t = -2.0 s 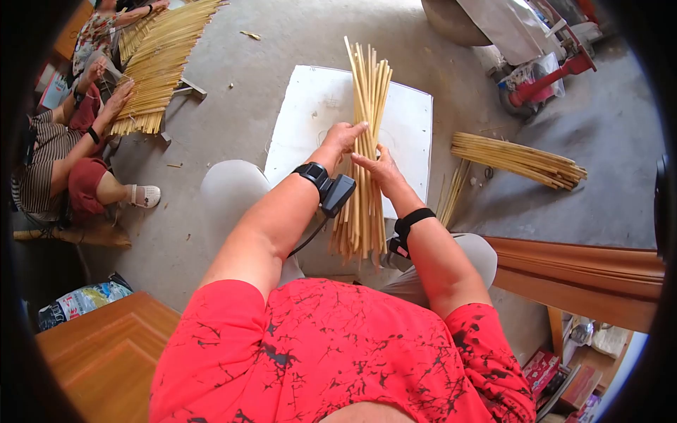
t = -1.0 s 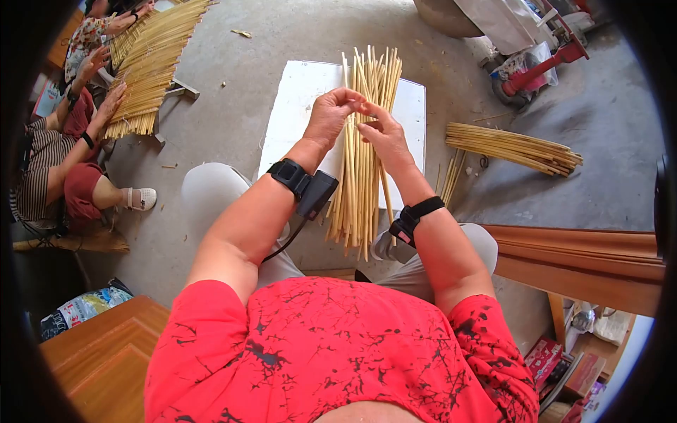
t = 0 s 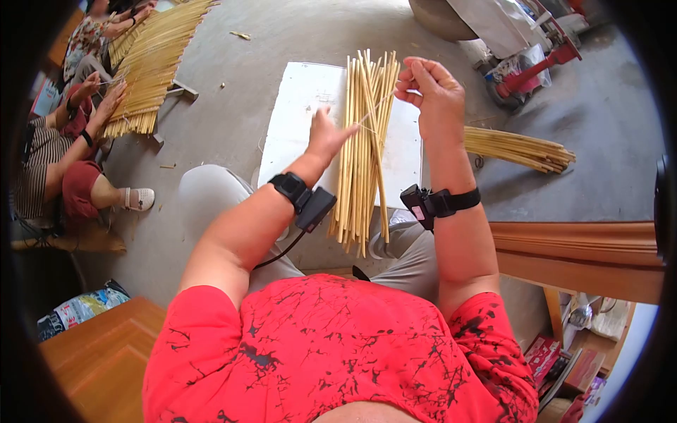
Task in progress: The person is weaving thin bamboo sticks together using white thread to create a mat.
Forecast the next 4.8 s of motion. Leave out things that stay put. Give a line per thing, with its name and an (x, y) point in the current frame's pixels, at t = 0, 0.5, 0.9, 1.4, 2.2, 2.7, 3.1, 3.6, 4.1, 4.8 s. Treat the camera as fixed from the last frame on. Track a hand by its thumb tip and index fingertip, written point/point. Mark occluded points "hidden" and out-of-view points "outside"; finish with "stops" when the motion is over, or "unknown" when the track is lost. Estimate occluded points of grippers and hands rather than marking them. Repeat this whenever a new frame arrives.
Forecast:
bundle of thin bamboo sticks: (364, 148) (382, 144) (351, 109) (339, 135) (337, 159) (338, 142) (339, 147) (343, 144) (344, 134) (342, 136)
white thread with needle: (379, 104) (457, 77) (489, 100) (486, 92) (483, 43) (491, 44) (474, 25) (491, 92) (510, 108) (508, 125)
left hand: (358, 124)/(329, 102) (380, 171)/(359, 141) (316, 123)/(327, 103) (307, 157)/(320, 117) (329, 159)/(341, 138) (337, 168)/(342, 142) (357, 171)/(354, 135) (367, 163)/(351, 132) (333, 152)/(360, 131) (346, 126)/(353, 119)
right hand: (415, 61)/(406, 61) (495, 55)/(484, 49) (529, 90)/(519, 82) (556, 100)/(545, 86) unknown

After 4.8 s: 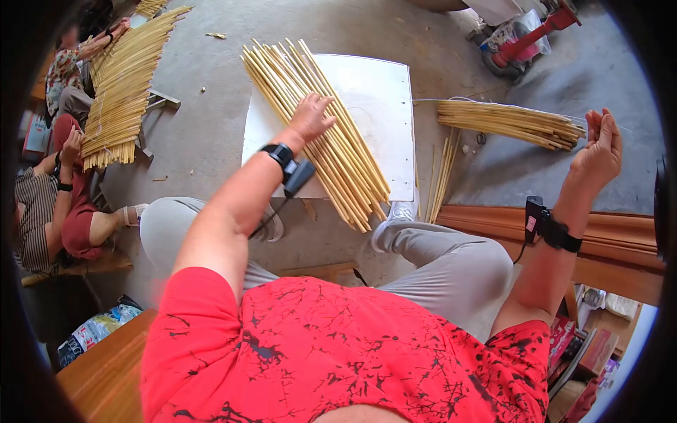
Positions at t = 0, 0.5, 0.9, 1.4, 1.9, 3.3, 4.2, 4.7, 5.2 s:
bundle of thin bamboo sticks: (319, 132) (322, 133) (320, 133) (316, 127) (320, 132) (351, 122) (338, 124) stops
white thread with needle: (508, 107) (474, 114) (436, 154) (363, 112) (365, 113) hidden hidden hidden hidden
left hand: (324, 120)/(331, 111) (357, 138)/(351, 112) (345, 137)/(322, 105) (332, 144)/(290, 120) (313, 142)/(280, 118) (325, 140)/(319, 115) (275, 149)/(270, 141) (277, 139)/(261, 110) (285, 119)/(282, 128)
right hand: (610, 118)/(605, 111) (555, 81)/(548, 75) (515, 72)/(509, 66) (361, 109)/(364, 104) (369, 111)/(368, 107) (411, 123)/(415, 123) (416, 122)/(421, 123) stops

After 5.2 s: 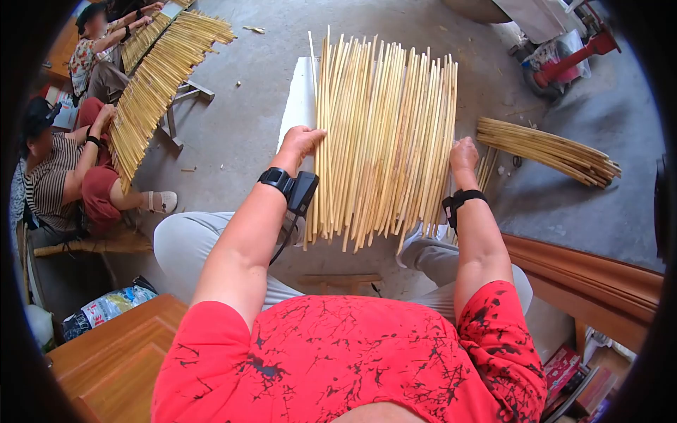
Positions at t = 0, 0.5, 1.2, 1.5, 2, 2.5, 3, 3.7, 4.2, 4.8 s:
bundle of thin bamboo sticks: (381, 140) (376, 139) (373, 137) (371, 140) (369, 141) (371, 141) (380, 123) (377, 110) stops
white board: (368, 135) (368, 135) (368, 135) (368, 135) (368, 142) (368, 141) (376, 123) (374, 114) stops
white thread with needle: hidden hidden hidden hidden hidden hidden (442, 168) (383, 181) (377, 176) (425, 172)
left hand: (322, 127)/(319, 136) (306, 125)/(300, 122) (334, 137)/(322, 113) (337, 137)/(324, 113) (281, 137)/(286, 141) (281, 127)/(283, 136) (296, 70)/(295, 83) (334, 30)/(332, 42) (389, 108)/(397, 78) (382, 167)/(383, 133)
right hand: (457, 138)/(462, 141) (458, 138)/(464, 140) (457, 134)/(462, 136) (457, 135)/(460, 137) (453, 140)/(451, 141) (457, 139)/(454, 140) (447, 159)/(447, 161) (395, 177)/(396, 179) (387, 171)/(387, 175) (445, 167)/(444, 167)

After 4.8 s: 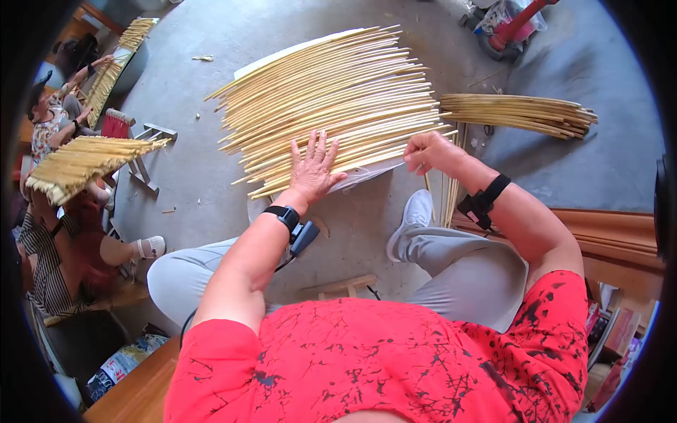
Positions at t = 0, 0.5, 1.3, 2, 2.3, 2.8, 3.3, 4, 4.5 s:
white thread with needle: (386, 167) (464, 289) (424, 207) (434, 184) (417, 176) (406, 176) (404, 158) (402, 166) (405, 161)
left hand: (345, 171)/(337, 137) (347, 168)/(336, 137) (353, 154)/(342, 127) (312, 87)/(293, 71) unknown
right hand: (405, 157)/(405, 157) (610, 317)/(606, 322) (467, 178)/(464, 180) (473, 174)/(471, 175) (458, 175)/(456, 174) (451, 172)/(448, 171) (445, 163)/(444, 167) stops

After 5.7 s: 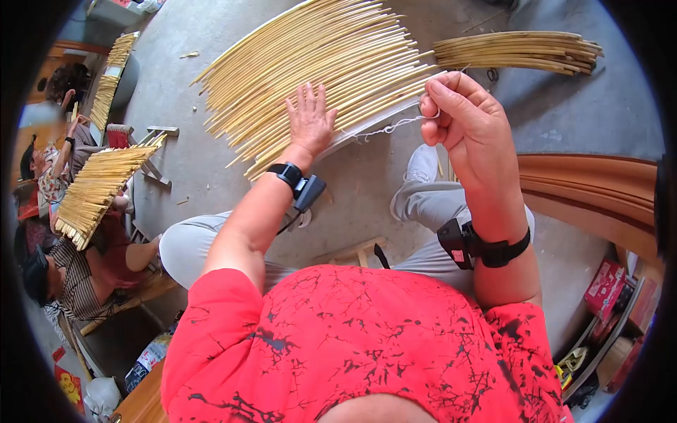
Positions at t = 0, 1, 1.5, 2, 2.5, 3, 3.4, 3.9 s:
white thread with needle: (394, 127) (443, 291) (384, 248) (427, 145) (438, 158) (445, 155) (445, 157) (437, 158)

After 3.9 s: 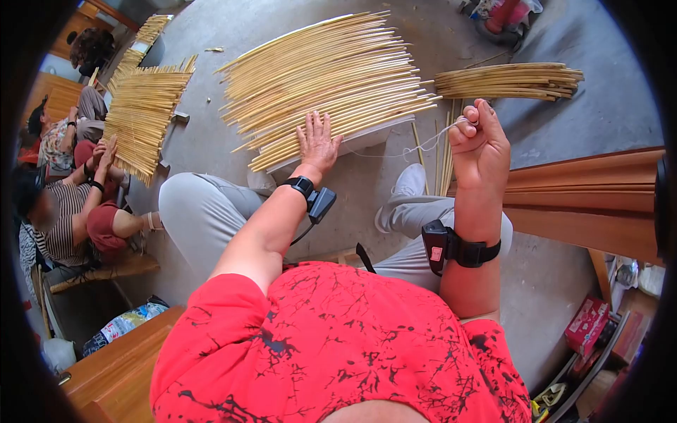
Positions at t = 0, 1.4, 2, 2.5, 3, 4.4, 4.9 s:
white thread with needle: (419, 147) (412, 137) (409, 132) (396, 131) (391, 117) (388, 102) (389, 104)
left hand: (341, 134)/(326, 111) (330, 109)/(317, 91) (333, 104)/(317, 88) (323, 76)/(321, 66) (320, 77)/(323, 66) (323, 36)/(309, 26) (321, 32)/(303, 22)
right hand: (486, 104)/(482, 101) (477, 102)/(473, 99) (479, 100)/(472, 96) (457, 99)/(453, 98) (449, 93)/(444, 95) (435, 91)/(433, 93) (434, 92)/(431, 93)

